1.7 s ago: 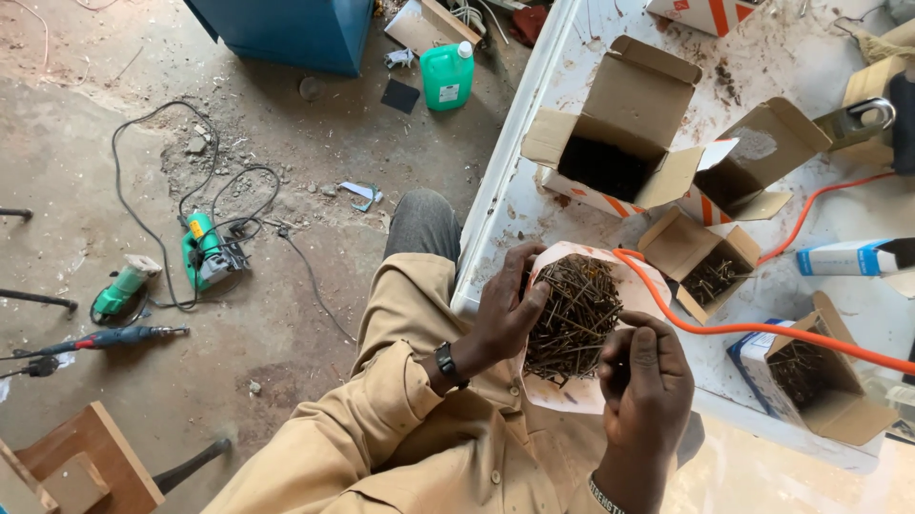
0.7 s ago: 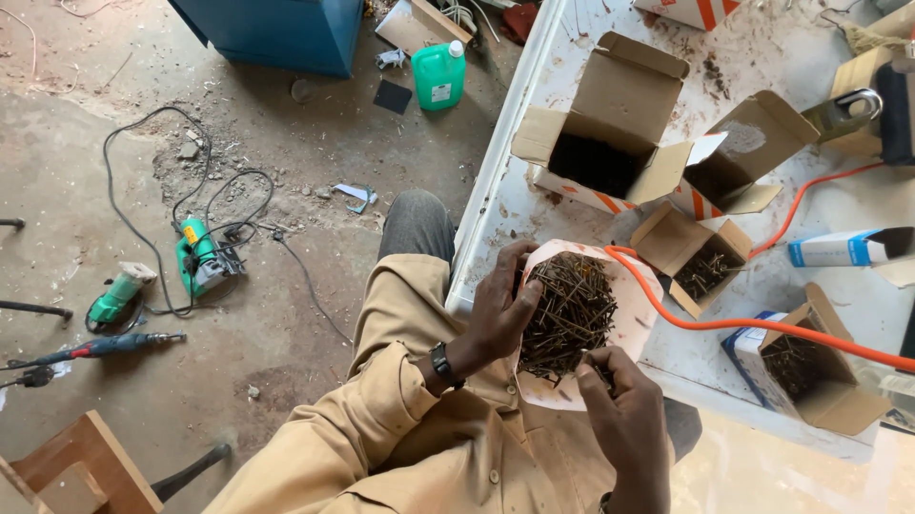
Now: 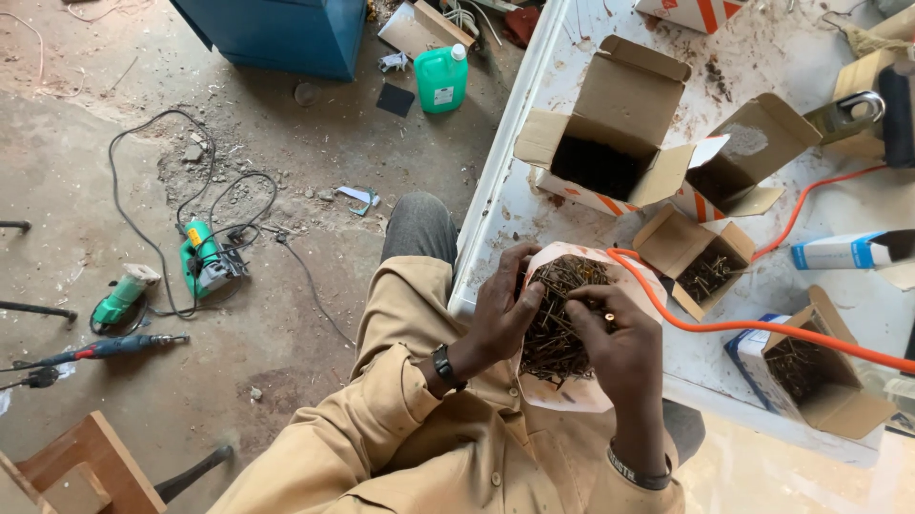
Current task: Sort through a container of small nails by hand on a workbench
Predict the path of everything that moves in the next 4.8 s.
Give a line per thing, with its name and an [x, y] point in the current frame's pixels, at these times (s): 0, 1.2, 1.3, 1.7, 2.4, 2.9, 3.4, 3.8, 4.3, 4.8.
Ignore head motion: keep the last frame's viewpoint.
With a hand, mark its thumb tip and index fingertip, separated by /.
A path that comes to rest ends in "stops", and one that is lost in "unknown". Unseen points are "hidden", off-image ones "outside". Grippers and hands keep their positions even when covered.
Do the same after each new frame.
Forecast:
small bunch of brass-coloured nails: [609, 318] hidden hidden hidden hidden hidden [591, 308] [585, 311] [589, 315] hidden
right hand: [570, 303]/[571, 295] [632, 311]/[601, 290] [604, 299]/[588, 298] [557, 295]/[569, 283] [561, 292]/[568, 290] [582, 288]/[591, 290] [583, 312]/[580, 315] [605, 312]/[598, 315] [599, 324]/[599, 313] [603, 323]/[591, 325]

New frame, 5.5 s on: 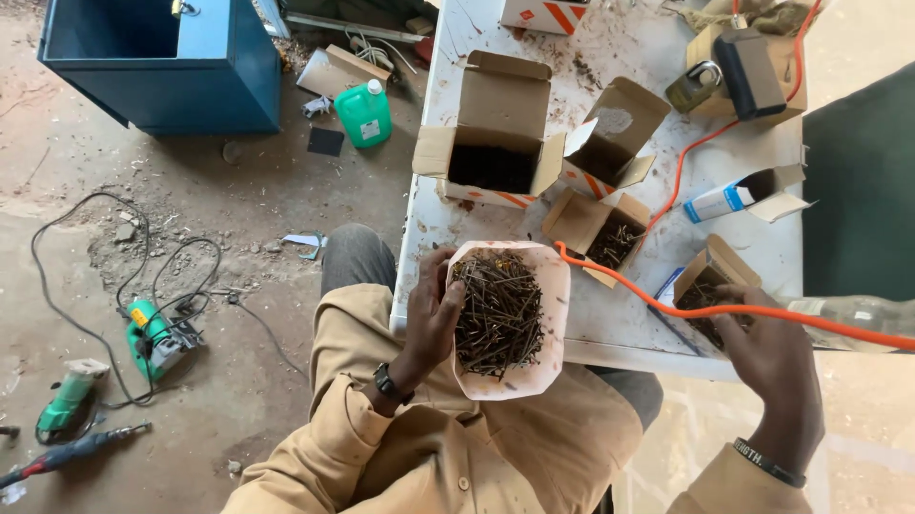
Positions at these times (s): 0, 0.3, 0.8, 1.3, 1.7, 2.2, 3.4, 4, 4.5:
left hand: [458, 282]/[460, 259] [458, 283]/[459, 259] [459, 283]/[461, 257] [458, 283]/[460, 258] [461, 282]/[461, 259] [460, 284]/[461, 260] [459, 285]/[460, 258] [465, 281]/[461, 249] [463, 271]/[476, 248]
right hand: [721, 316]/[717, 293] [702, 321]/[714, 287] [715, 321]/[720, 308] [724, 318]/[719, 306] [693, 319]/[711, 294] [689, 310]/[698, 295] [705, 298]/[706, 282] [538, 351]/[562, 323] [574, 323]/[574, 293]

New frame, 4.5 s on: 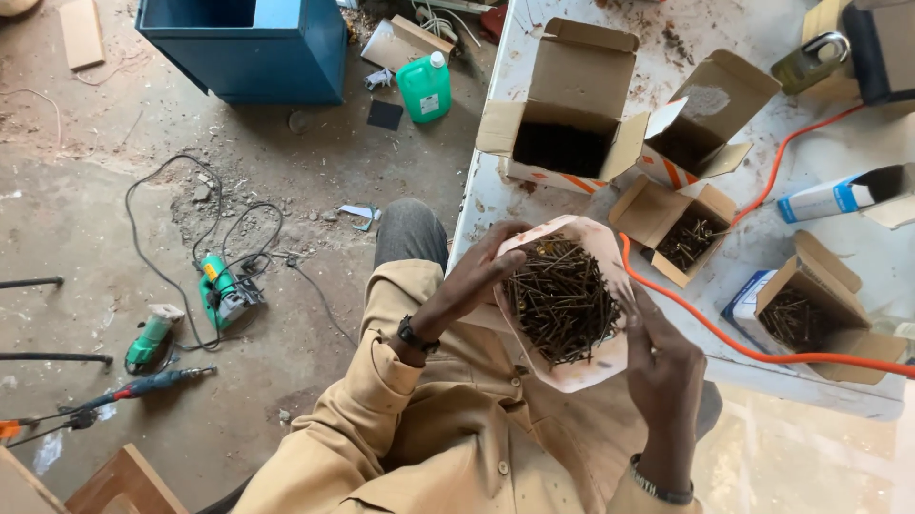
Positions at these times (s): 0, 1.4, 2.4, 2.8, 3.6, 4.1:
left hand: [520, 254]/[535, 230] [517, 257]/[531, 232] [515, 253]/[530, 238] [511, 249]/[529, 239] [516, 268]/[530, 233] [507, 273]/[523, 237]
right hand: [635, 318]/[638, 286] [563, 285]/[560, 274] [626, 337]/[619, 329] [685, 379]/[676, 383] [649, 321]/[664, 312] [553, 290]/[557, 288]

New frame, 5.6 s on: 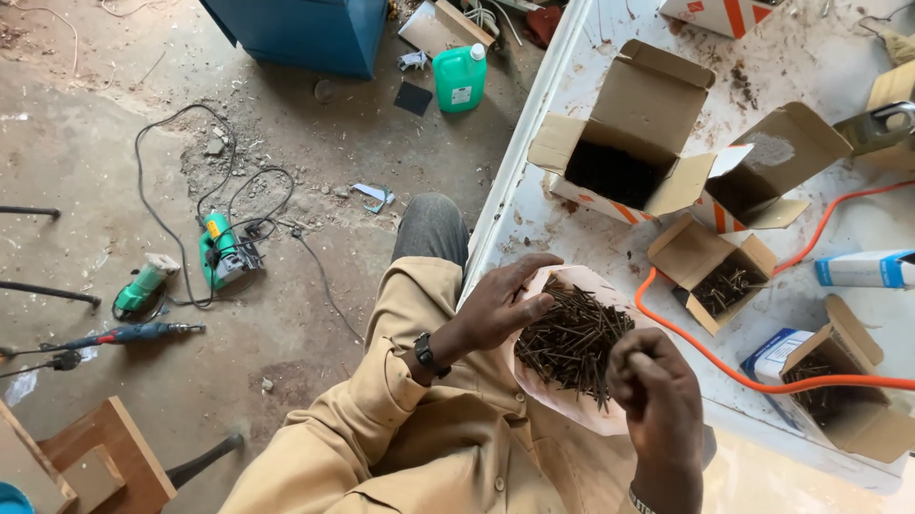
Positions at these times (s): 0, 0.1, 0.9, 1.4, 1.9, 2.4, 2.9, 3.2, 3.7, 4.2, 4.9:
right hand: [628, 364]/[625, 356] [656, 373]/[644, 367] [584, 326]/[588, 326] [615, 342]/[612, 341] [649, 335]/[616, 343] [613, 361]/[611, 328] [610, 350]/[616, 346] [612, 355]/[600, 345] [624, 354]/[619, 354] [627, 344]/[610, 357] [552, 334]/[557, 310]

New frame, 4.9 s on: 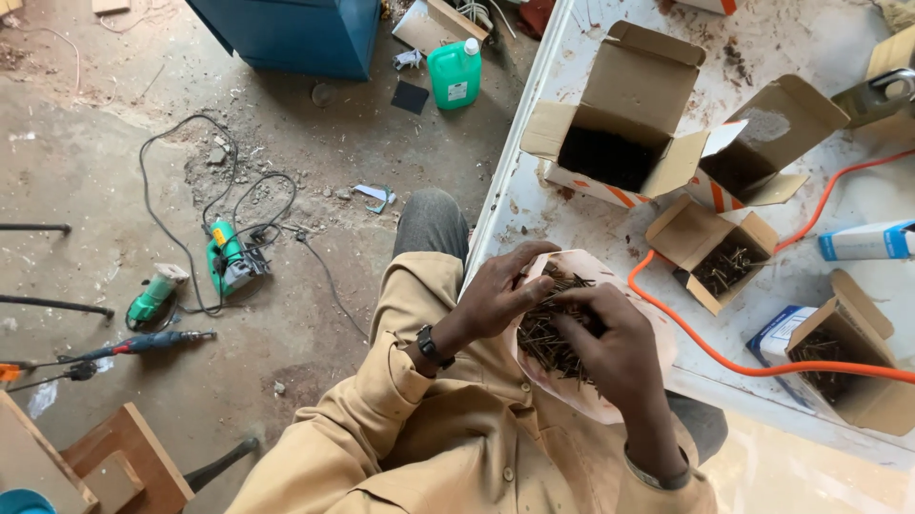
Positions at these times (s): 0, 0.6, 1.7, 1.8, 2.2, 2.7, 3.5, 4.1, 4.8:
left hand: [550, 279]/[561, 241] [549, 282]/[561, 249] [538, 273]/[557, 249] [534, 273]/[554, 251] [559, 298]/[560, 259] [552, 274]/[570, 252] [553, 260]/[563, 256] stops
right hand: [551, 319]/[556, 294] [639, 338]/[627, 327] [661, 352]/[686, 355] [643, 360]/[668, 364] [671, 341]/[669, 342] [620, 303]/[627, 290] [634, 310]/[616, 291] [598, 309]/[596, 297] [556, 293]/[572, 280]

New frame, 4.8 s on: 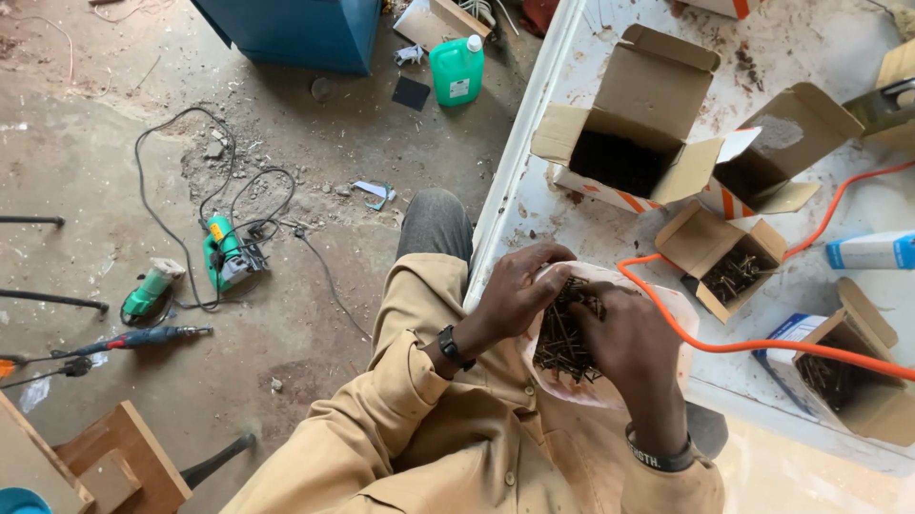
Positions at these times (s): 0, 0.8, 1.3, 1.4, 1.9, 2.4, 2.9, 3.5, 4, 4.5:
small bunch of dark nails: hidden hidden hidden hidden hidden hidden [645, 368] [727, 405] hidden hidden
left hand: [569, 264]/[577, 251] [568, 263]/[577, 250] [566, 264]/[576, 251] [567, 264]/[576, 251] [570, 266]/[578, 254] [567, 265]/[575, 252] [559, 267]/[570, 271] stops
right hand: [564, 301]/[580, 287] [563, 299]/[575, 290] [631, 315]/[610, 305] [611, 299]/[601, 306] [551, 278]/[570, 292] [643, 311]/[630, 315] [620, 361]/[625, 348] [758, 378]/[740, 389] [611, 364]/[605, 342] [609, 350]/[606, 353]

